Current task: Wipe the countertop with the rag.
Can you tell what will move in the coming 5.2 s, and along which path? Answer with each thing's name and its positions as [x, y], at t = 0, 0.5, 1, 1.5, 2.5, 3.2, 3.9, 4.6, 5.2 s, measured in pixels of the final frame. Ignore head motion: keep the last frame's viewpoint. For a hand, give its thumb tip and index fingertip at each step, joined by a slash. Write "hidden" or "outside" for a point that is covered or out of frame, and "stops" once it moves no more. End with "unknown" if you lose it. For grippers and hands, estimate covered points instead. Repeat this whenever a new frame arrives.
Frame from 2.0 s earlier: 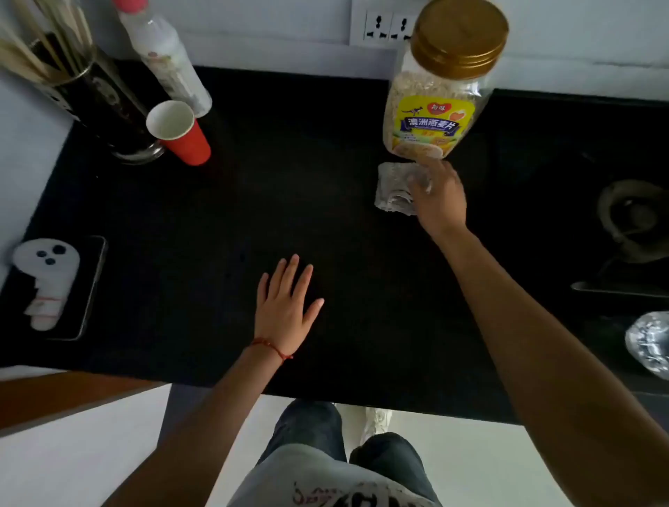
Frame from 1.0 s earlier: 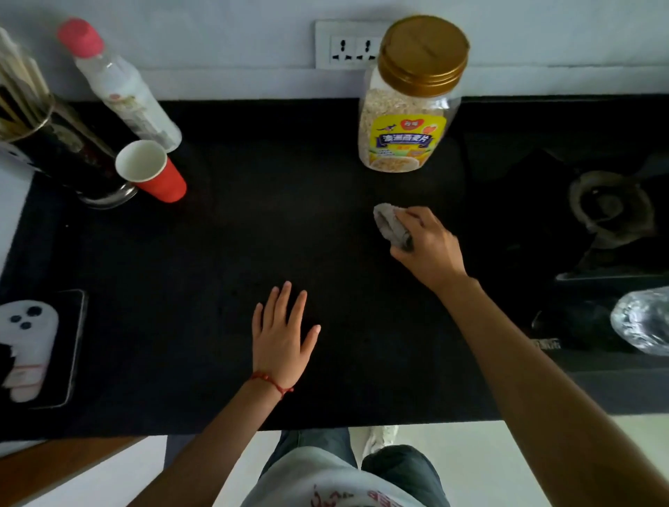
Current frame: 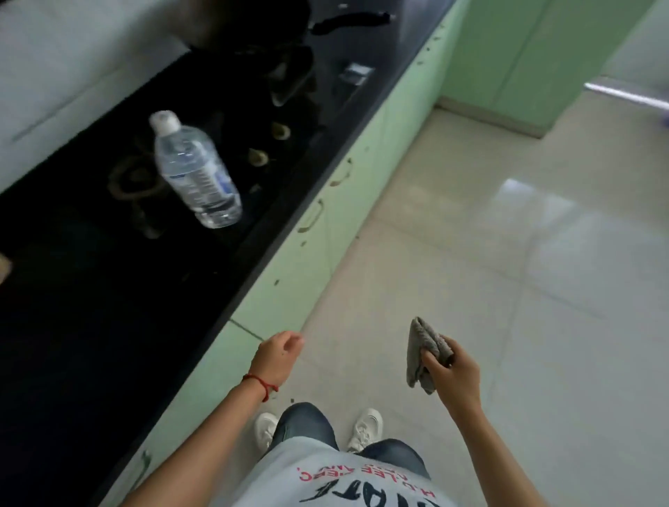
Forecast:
gray cleaning rag: [425, 353] [513, 379] [571, 262] [622, 178] [615, 49] outside outside outside outside
left hand: [304, 340]/[300, 344] [345, 316]/[346, 322] [427, 201]/[431, 205] [494, 135]/[500, 137] [522, 22]/[527, 23] [487, 29]/[490, 34] outside outside/[415, 2] outside/[412, 1]
right hand: [425, 352]/[426, 339] [515, 374]/[517, 376] [571, 260]/[574, 263] [620, 176]/[621, 175] [613, 47]/[612, 47] outside outside outside outside

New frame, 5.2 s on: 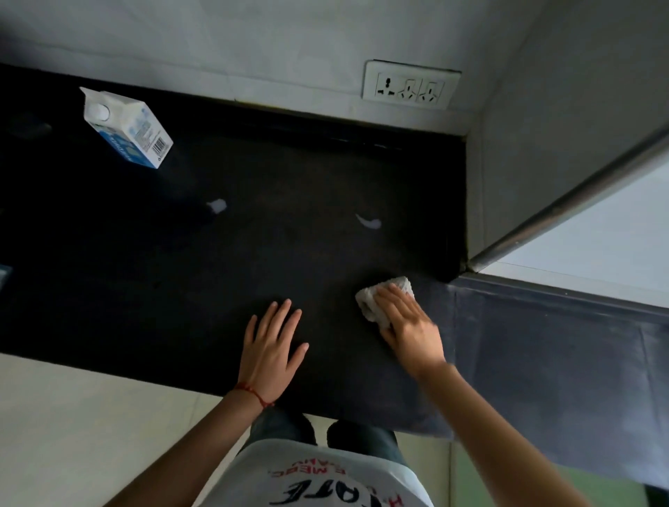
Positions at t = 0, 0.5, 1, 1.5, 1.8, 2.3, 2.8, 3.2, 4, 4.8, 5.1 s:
gray cleaning rag: [384, 300] [369, 226] [368, 202] [350, 206] [282, 237] [213, 188] [207, 201] [209, 198] [267, 269] outside outside
left hand: [304, 344]/[295, 319] [277, 303]/[268, 284] [277, 300]/[269, 280] [277, 306]/[271, 283] [232, 300]/[227, 283] [162, 305]/[168, 305] [171, 315]/[166, 303] [171, 316]/[165, 302] [181, 320]/[183, 310] [427, 459]/[430, 439] outside
right hand: [382, 320]/[378, 294] [362, 241]/[363, 215] [361, 219]/[360, 193] [345, 220]/[342, 198] [285, 258]/[274, 233] [212, 200]/[204, 181] [208, 219]/[198, 200] [212, 216]/[200, 194] [272, 284]/[263, 259] outside outside

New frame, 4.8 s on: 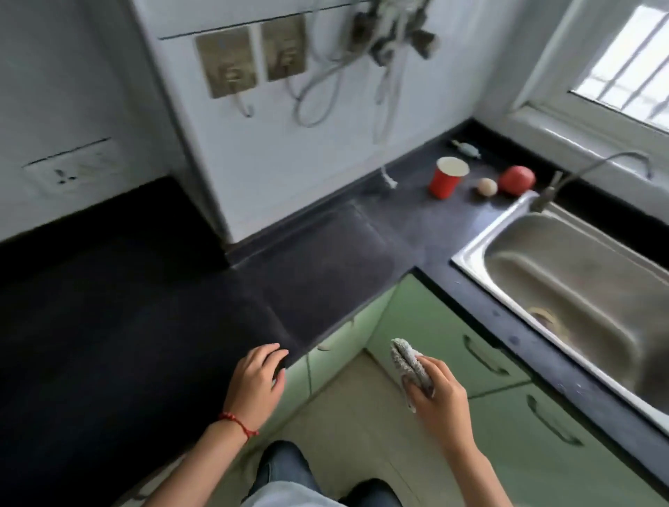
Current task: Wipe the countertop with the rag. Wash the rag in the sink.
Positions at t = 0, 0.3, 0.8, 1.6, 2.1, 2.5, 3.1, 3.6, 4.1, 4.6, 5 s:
gray cleaning rag: [411, 369] [556, 424] outside outside outside outside [661, 300] [647, 288] [628, 301] [617, 312] [622, 303]
left hand: [281, 369]/[285, 359] [400, 394]/[397, 386] [567, 313]/[549, 305] outside outside outside [646, 279]/[650, 287] [645, 287]/[644, 282] [620, 281]/[630, 310] [622, 302]/[630, 308] [611, 289]/[620, 307]
right hand: [404, 379]/[406, 360] [543, 434]/[550, 417] outside outside outside outside outside [656, 288]/[660, 289] [647, 286]/[640, 283] [654, 297]/[630, 308] [631, 300]/[633, 304]

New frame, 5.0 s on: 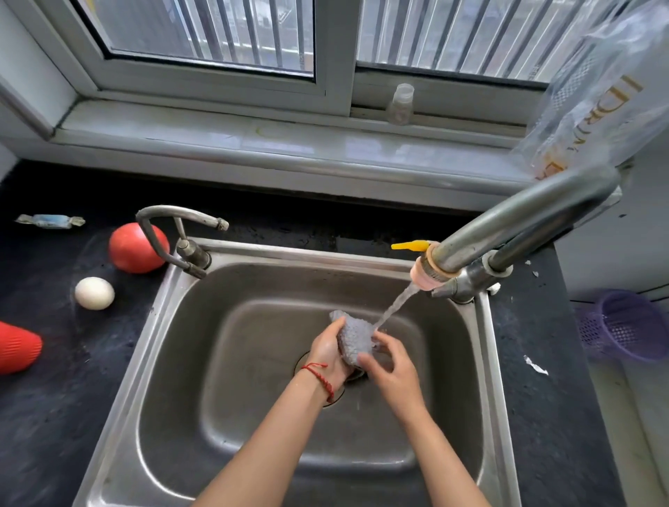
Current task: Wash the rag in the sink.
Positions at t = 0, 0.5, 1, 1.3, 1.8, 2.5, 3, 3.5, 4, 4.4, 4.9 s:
gray cleaning rag: [355, 338] [355, 343] [359, 361] [360, 366] [363, 364] [352, 351] [355, 353] [361, 353] [356, 353] [352, 349] [358, 343]
left hand: [341, 316]/[363, 324] [361, 326]/[364, 318] [331, 351]/[319, 340] [376, 332]/[377, 346] [365, 320]/[372, 334] [339, 328]/[347, 324] [352, 334]/[365, 346] [346, 321]/[358, 333] [342, 329]/[359, 344] [352, 320]/[357, 326] [325, 318]/[328, 343]
right hand: [351, 354]/[364, 334] [351, 347]/[358, 333] [392, 330]/[377, 336] [374, 339]/[360, 344] [368, 337]/[356, 334] [360, 328]/[363, 324] [369, 307]/[362, 322] [377, 309]/[370, 332] [340, 317]/[341, 341] [356, 331]/[348, 350] [375, 310]/[364, 318]

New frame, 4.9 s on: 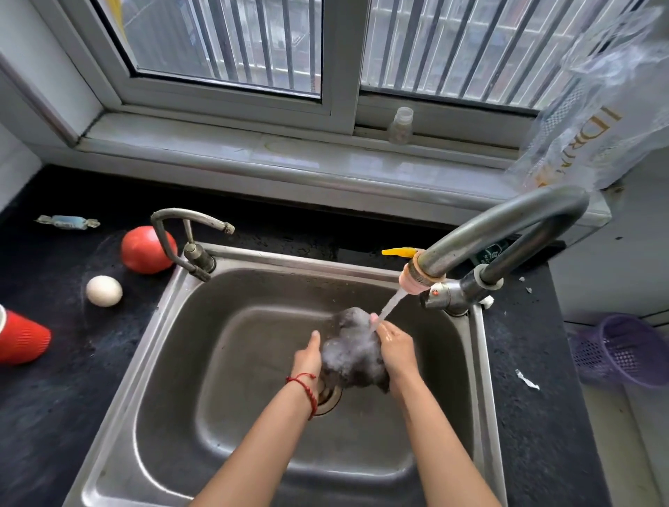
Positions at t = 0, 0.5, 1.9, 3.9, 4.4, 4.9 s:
gray cleaning rag: [353, 351] [366, 359] [361, 359] [371, 355] [369, 358] [363, 350]
left hand: [322, 326]/[325, 352] [368, 333]/[374, 331] [358, 329]/[364, 346] [357, 315]/[367, 322] [359, 330]/[353, 324] [365, 333]/[370, 342]
right hand: [370, 319]/[359, 326] [370, 327]/[370, 335] [383, 317]/[371, 341] [404, 343]/[400, 347] [363, 336]/[358, 338] [379, 310]/[375, 330]

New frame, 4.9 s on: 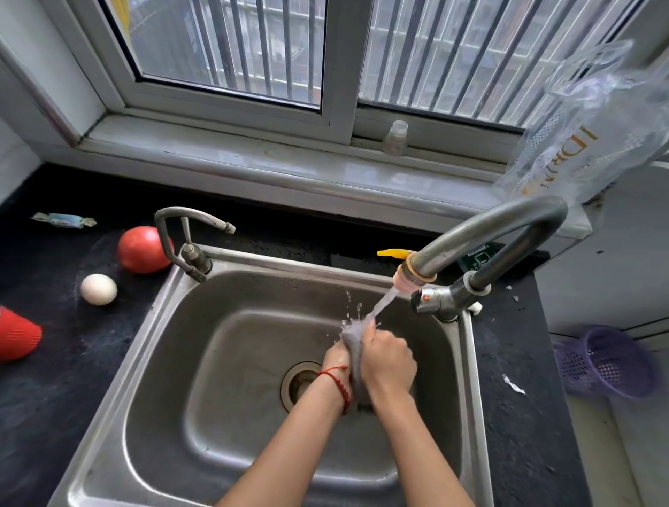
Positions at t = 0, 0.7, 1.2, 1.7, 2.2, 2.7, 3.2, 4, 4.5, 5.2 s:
gray cleaning rag: [355, 353] [352, 362] [357, 373] [354, 372] [345, 359] [364, 385] [372, 373] [358, 386] [370, 407] [356, 391]
left hand: [358, 337]/[362, 346] [341, 323]/[358, 335] [349, 335]/[362, 346] [347, 324]/[367, 341] [330, 340]/[330, 330] [340, 374]/[354, 363] [377, 365]/[381, 347] [369, 421]/[365, 406] [399, 435]/[383, 437] [372, 399]/[362, 398]
right hand: [372, 313]/[368, 333] [389, 299]/[386, 297] [428, 284]/[430, 288] [383, 337]/[381, 320] [369, 365]/[375, 362] [387, 370]/[362, 354] [382, 344]/[374, 352] [392, 327]/[382, 328] [361, 339]/[376, 343] [376, 328]/[365, 345]

